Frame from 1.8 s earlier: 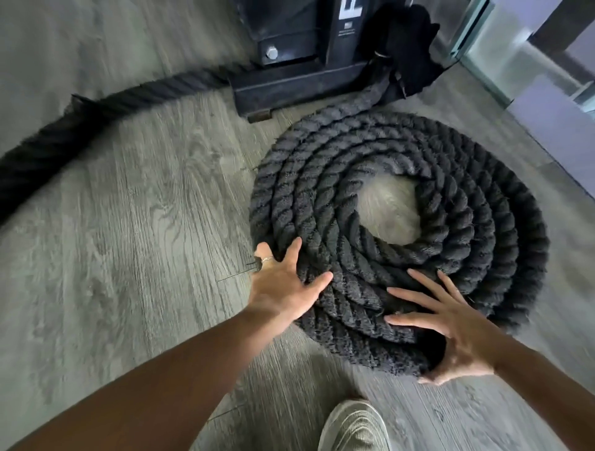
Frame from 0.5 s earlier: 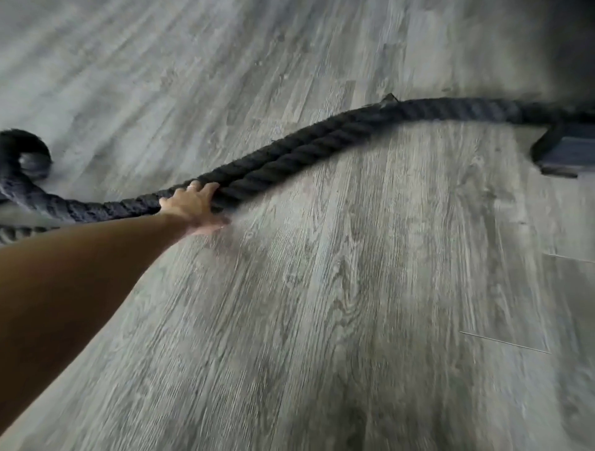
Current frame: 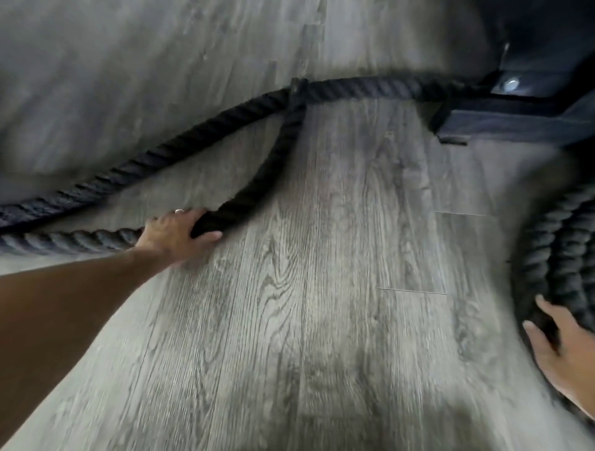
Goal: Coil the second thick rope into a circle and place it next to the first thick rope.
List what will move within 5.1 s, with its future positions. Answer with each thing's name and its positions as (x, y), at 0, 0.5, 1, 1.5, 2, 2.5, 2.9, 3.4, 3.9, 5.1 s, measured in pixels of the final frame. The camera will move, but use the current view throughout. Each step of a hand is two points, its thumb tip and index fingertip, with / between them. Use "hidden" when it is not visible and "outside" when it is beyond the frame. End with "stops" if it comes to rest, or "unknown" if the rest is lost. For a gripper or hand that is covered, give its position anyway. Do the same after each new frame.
thick black twisted rope: hidden (254, 363) (342, 446) (360, 385) (361, 371) (379, 347) (374, 340) (359, 355) (354, 349) (377, 388)

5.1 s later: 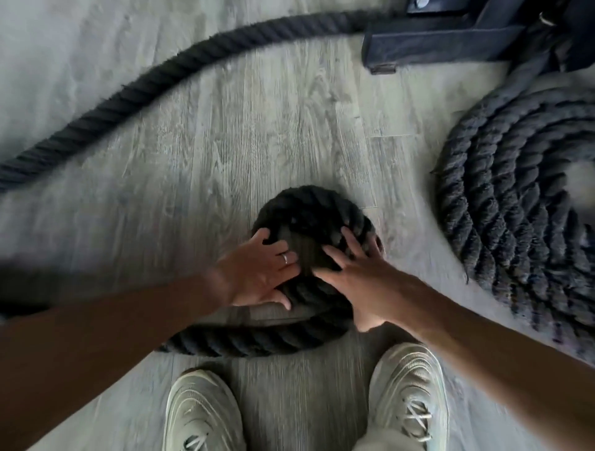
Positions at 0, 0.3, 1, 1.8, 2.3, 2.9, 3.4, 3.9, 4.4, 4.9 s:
thick black twisted rope: (307, 284) (298, 275) (291, 271) (291, 269) (295, 259) (286, 273) (302, 262) (295, 256) (301, 240) (296, 242)
left hand: (294, 302)/(293, 266) (316, 294)/(295, 266) (278, 287)/(267, 259) (248, 283)/(278, 251) (301, 282)/(297, 240) (248, 280)/(281, 229) (315, 287)/(307, 231) (248, 282)/(283, 228) (323, 272)/(288, 224) (254, 262)/(263, 219)
right hand: (355, 320)/(313, 262) (340, 304)/(306, 258) (341, 297)/(306, 243) (350, 276)/(312, 248) (345, 266)/(313, 224) (318, 317)/(298, 259) (378, 254)/(332, 218) (364, 295)/(321, 259) (355, 242)/(323, 206) (347, 300)/(316, 245)

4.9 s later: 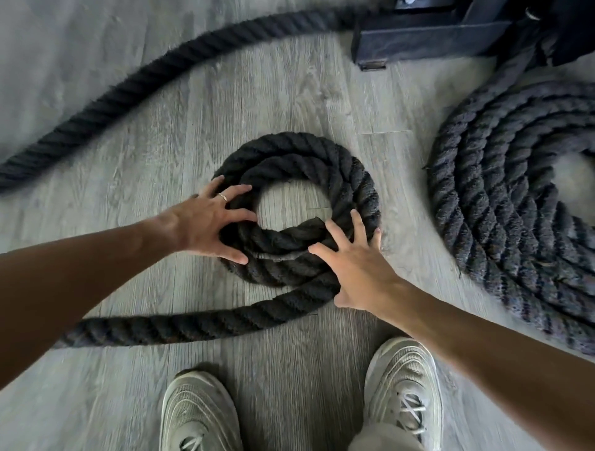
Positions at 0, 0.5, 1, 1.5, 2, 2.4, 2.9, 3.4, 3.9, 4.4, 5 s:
thick black twisted rope: (290, 240) (289, 244) (285, 250) (278, 250) (272, 262) (275, 261) (296, 257) (277, 265) (295, 260) (273, 269) (293, 267)
left hand: (247, 261)/(256, 218) (297, 270)/(280, 240) (257, 254)/(252, 222) (280, 272)/(266, 237) (240, 285)/(249, 243) (255, 271)/(249, 245) (295, 271)/(288, 240) (242, 270)/(247, 245) (298, 282)/(284, 245) (247, 278)/(249, 248) (305, 275)/(300, 248)
right hand: (341, 297)/(309, 243) (366, 223)/(326, 191) (307, 322)/(273, 265) (363, 261)/(323, 226) (308, 316)/(267, 270) (314, 324)/(279, 274) (339, 236)/(322, 217) (303, 337)/(269, 277) (369, 250)/(333, 225) (321, 333)/(273, 283) (376, 226)/(336, 207)

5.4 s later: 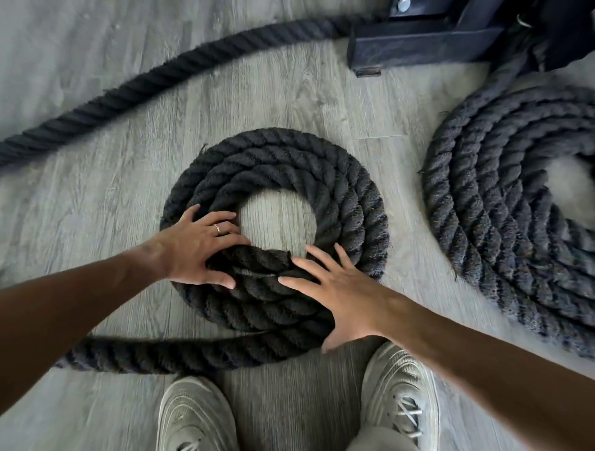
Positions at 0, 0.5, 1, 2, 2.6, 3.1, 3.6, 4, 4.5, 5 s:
thick black twisted rope: (274, 260) (271, 255) (264, 257) (259, 259) (256, 260) (268, 237) (273, 237) (264, 217) (258, 218) (268, 211)
left hand: (236, 281)/(249, 236) (274, 277)/(252, 245) (232, 265)/(228, 234) (257, 272)/(248, 242) (238, 269)/(226, 241) (250, 264)/(245, 227) (202, 266)/(185, 247) (190, 297)/(146, 258) (62, 215)/(84, 209) (20, 240)/(24, 233)
right hand: (324, 346)/(283, 272) (371, 275)/(304, 240) (277, 345)/(261, 268) (343, 246)/(300, 212) (298, 356)/(271, 269) (346, 242)/(315, 201) (258, 348)/(243, 316) (254, 313)/(233, 281) (270, 303)/(248, 278) (298, 293)/(288, 269)

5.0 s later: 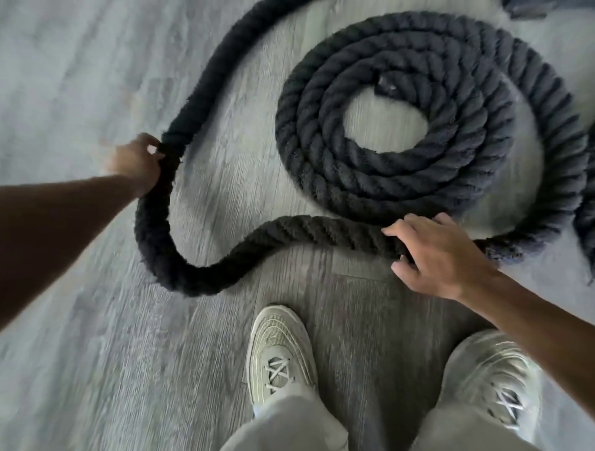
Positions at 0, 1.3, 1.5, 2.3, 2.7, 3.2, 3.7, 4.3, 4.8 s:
thick black twisted rope: (381, 166) (379, 164) (383, 163) (380, 162) (387, 161) (398, 165) (395, 165) (385, 166) (381, 164)
left hand: (155, 157)/(157, 151) (175, 233)/(161, 215) (183, 239)/(159, 214) (329, 213)/(340, 158) (357, 216)/(351, 159) (364, 225)/(374, 165) (329, 211)/(344, 153) (369, 215)/(359, 169) (320, 211)/(330, 148)
right hand: (400, 256)/(391, 230) (413, 255)/(372, 203) (403, 260)/(370, 203) (378, 255)/(390, 194) (476, 207)/(518, 176) (467, 217)/(481, 180) (378, 265)/(388, 204) (434, 249)/(414, 190) (386, 256)/(371, 210)

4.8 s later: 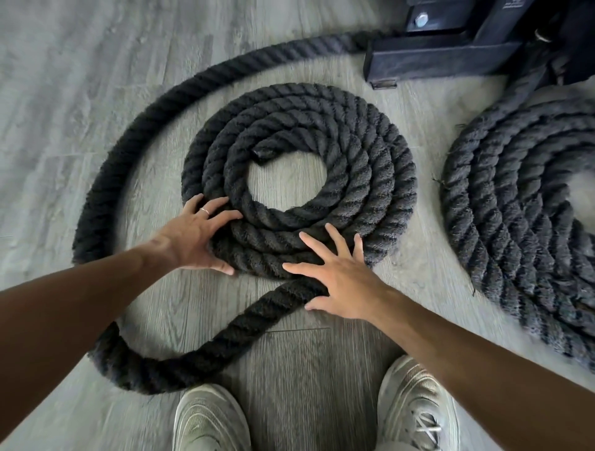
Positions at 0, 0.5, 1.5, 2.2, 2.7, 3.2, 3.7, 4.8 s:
thick black twisted rope: (286, 219) (288, 200) (290, 207) (291, 212) (291, 220) (292, 221) (297, 238) (305, 224)
left hand: (236, 272)/(241, 209) (293, 256)/(284, 206) (285, 245)/(265, 216) (297, 337)/(294, 304) (248, 299)/(241, 269) (242, 302)/(211, 260) (227, 319)/(257, 248) (306, 314)/(282, 249)
right hand: (305, 305)/(285, 262) (370, 233)/(351, 202) (380, 249)/(356, 218) (289, 274)/(282, 243) (301, 271)/(306, 258) (277, 311)/(271, 228) (320, 325)/(284, 248) (340, 323)/(295, 246)

